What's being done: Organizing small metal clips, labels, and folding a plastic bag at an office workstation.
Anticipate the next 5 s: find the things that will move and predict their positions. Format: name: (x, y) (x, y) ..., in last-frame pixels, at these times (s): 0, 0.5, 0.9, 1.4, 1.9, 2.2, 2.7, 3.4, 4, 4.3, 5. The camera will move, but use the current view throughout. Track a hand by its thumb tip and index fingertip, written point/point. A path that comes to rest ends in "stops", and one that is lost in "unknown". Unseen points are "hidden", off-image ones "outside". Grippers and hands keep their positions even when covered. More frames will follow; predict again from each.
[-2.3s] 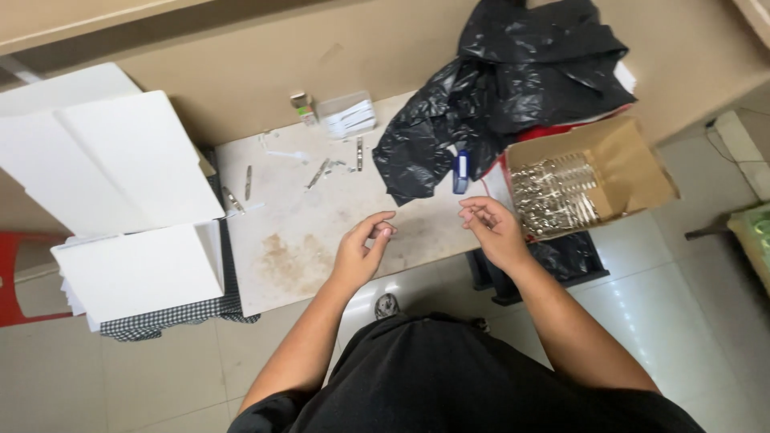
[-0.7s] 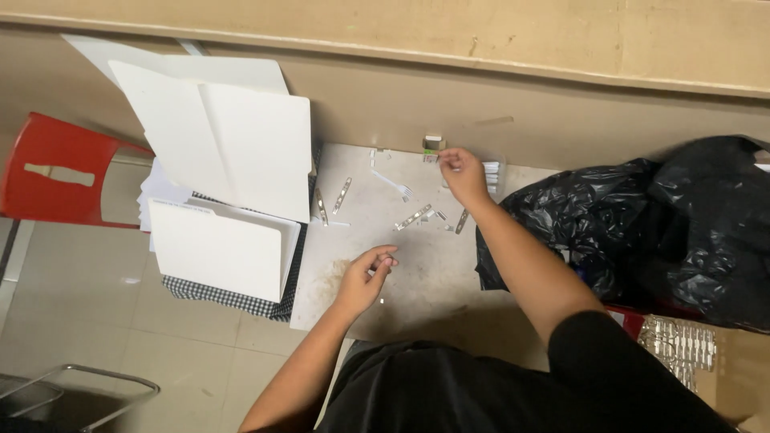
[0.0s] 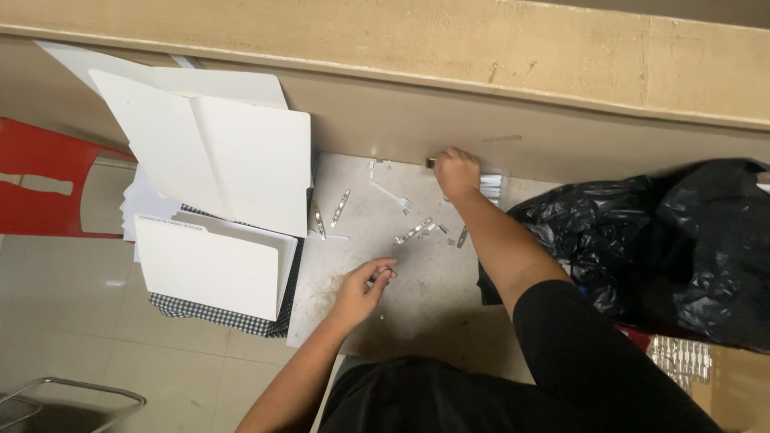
small green cardboard staple box: (432, 162) (401, 243) (416, 261) (427, 263) (421, 266) (414, 267) (393, 266) (415, 267) (421, 272) (420, 271) (418, 280)
short strip of staples: (451, 242) (451, 242) (451, 242) (451, 242) (451, 242) (450, 245) (449, 252) (446, 267) (443, 270) (441, 273) hidden
left hand: (388, 274)/(393, 261) (404, 274)/(391, 235) (420, 289)/(410, 251) (436, 301)/(419, 248) (430, 289)/(414, 244) (425, 289)/(401, 241) (405, 290)/(380, 249) (426, 293)/(411, 255) (434, 300)/(421, 262) (430, 302)/(415, 261) (431, 309)/(417, 268)
right hand: (442, 161)/(443, 164) (419, 235)/(417, 231) (439, 266)/(436, 251) (446, 268)/(440, 258) (468, 230)/(471, 222) (455, 241)/(456, 233) (454, 241)/(455, 239) (454, 272)/(450, 267) (441, 291)/(434, 271) (446, 283)/(436, 268) (436, 299)/(429, 278)

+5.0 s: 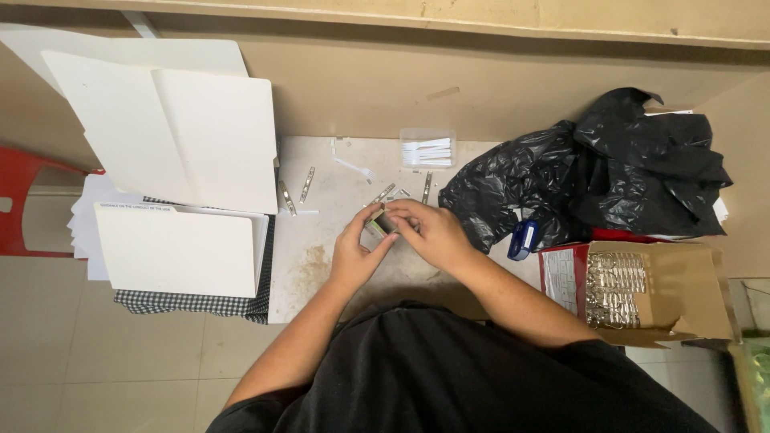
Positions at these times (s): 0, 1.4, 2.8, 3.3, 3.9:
small green cardboard staple box: (381, 224) (356, 226) (352, 235) (344, 239) (348, 208)
left hand: (396, 237)/(377, 203) (364, 237)/(349, 210) (362, 246)/(348, 223) (353, 249)/(341, 226) (363, 212)/(346, 186)
right hand: (397, 220)/(389, 204) (391, 201)/(389, 194) (414, 239)/(416, 229) (392, 277)/(390, 276) (367, 187)/(368, 180)

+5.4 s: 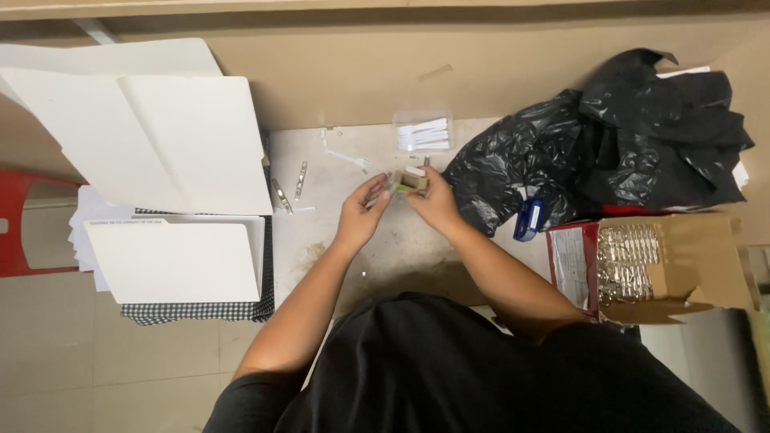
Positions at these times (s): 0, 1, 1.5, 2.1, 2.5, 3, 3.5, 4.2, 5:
small green cardboard staple box: (410, 182) hidden hidden (434, 208) stops
white plastic fork: (345, 158) (345, 158) (345, 158) (335, 158) (331, 151) (377, 192) (419, 194) (439, 126) (422, 117)
left hand: (388, 195)/(383, 176) (325, 195)/(325, 182) (299, 218)/(297, 207) (285, 232)/(287, 222) (290, 218)/(293, 209) (354, 211)/(357, 209) (392, 199)/(390, 197) (406, 148)/(397, 133) (392, 167)/(390, 159)
right hand: (405, 195)/(408, 173) (411, 166)/(414, 151) (352, 185)/(352, 177) (350, 168)/(351, 156) (342, 167)/(346, 159) (364, 208)/(363, 203) (450, 188)/(447, 184) (463, 124)/(462, 122) (436, 114)/(443, 109)

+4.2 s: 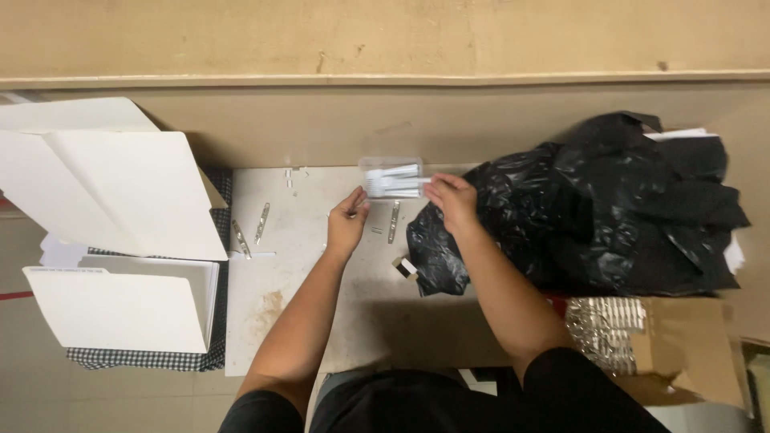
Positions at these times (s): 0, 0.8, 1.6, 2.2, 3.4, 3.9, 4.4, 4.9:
white plastic fork: (407, 180) (394, 164) hidden hidden hidden hidden hidden hidden
clear plastic container of white forks: (392, 179) (392, 179) (357, 221) (325, 281) (319, 286) stops
left hand: (367, 205)/(360, 187) (355, 220)/(356, 210) (312, 264)/(313, 250) (295, 305)/(293, 294) (296, 324)/(294, 302) (294, 324)/(293, 306) stops
right hand: (434, 180)/(434, 175) (411, 161)/(419, 155) (387, 219)/(390, 208) (351, 285)/(354, 268) (337, 285)/(335, 276) (347, 274)/(347, 273) (331, 272)/(336, 274) (336, 271)/(337, 273)

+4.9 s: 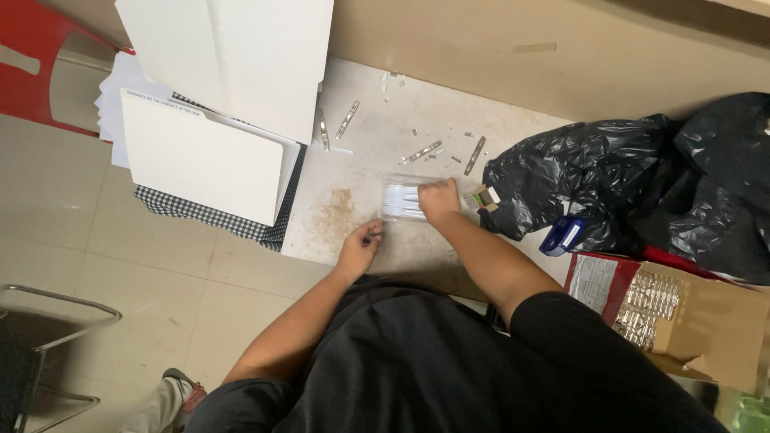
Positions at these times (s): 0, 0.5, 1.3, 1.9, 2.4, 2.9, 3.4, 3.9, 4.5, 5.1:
white plastic fork: (337, 150) (337, 150) (337, 150) (337, 150) (337, 150) (337, 150) (337, 150) (347, 170) (361, 195) (406, 213)
left hand: (379, 238)/(381, 222) (381, 237)/(383, 223) (380, 236)/(383, 223) (379, 234)/(382, 221) (379, 220)/(380, 207) (338, 210)/(340, 195) (297, 205)/(299, 190) (296, 235)/(298, 222) (331, 205)/(329, 189) (380, 211)/(384, 216)
right hand: (427, 195)/(425, 197) (418, 196)/(420, 196) (423, 200)/(421, 203) (416, 204)/(418, 201) (415, 205)/(414, 194) (378, 204)/(377, 188) (333, 184)/(331, 170) (337, 152)/(335, 150) (383, 199)/(383, 196) (433, 222)/(433, 216)

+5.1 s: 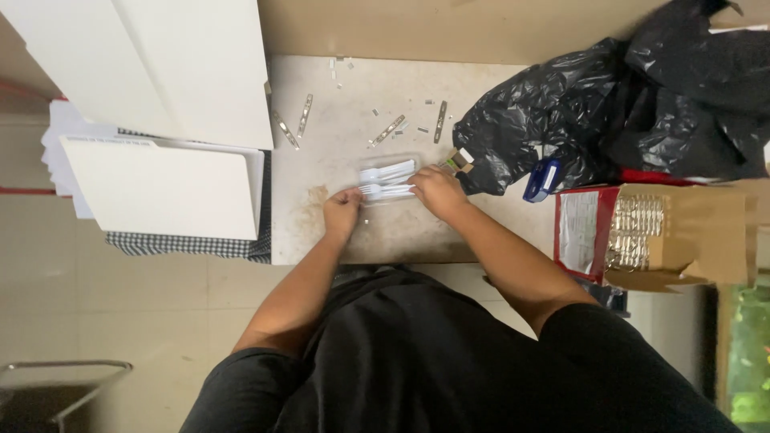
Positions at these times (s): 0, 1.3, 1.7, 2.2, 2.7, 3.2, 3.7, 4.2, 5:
clear plastic container of white forks: (390, 182) (390, 182) (390, 182) (402, 183) (409, 159) (417, 83) (419, 73) (421, 65) (421, 65)
silver metal paper fastener strip: (286, 131) (286, 131) (286, 131) (286, 131) (286, 131) (286, 131) (286, 131) (286, 131) (307, 133)
left hand: (358, 193)/(364, 197) (361, 213)/(361, 205) (361, 210)/(361, 201) (374, 211)/(360, 194) (383, 182)/(366, 164) (397, 104)/(377, 85) (402, 91)/(381, 71) (378, 128)/(364, 105) (310, 184)/(299, 170)
right hand: (412, 190)/(410, 185) (424, 192)/(419, 187) (408, 194)/(405, 182) (427, 182)/(447, 166) (434, 169)/(444, 158) (443, 92)/(449, 82) (441, 83)/(447, 72) (419, 100)/(426, 79) (305, 143)/(316, 133)

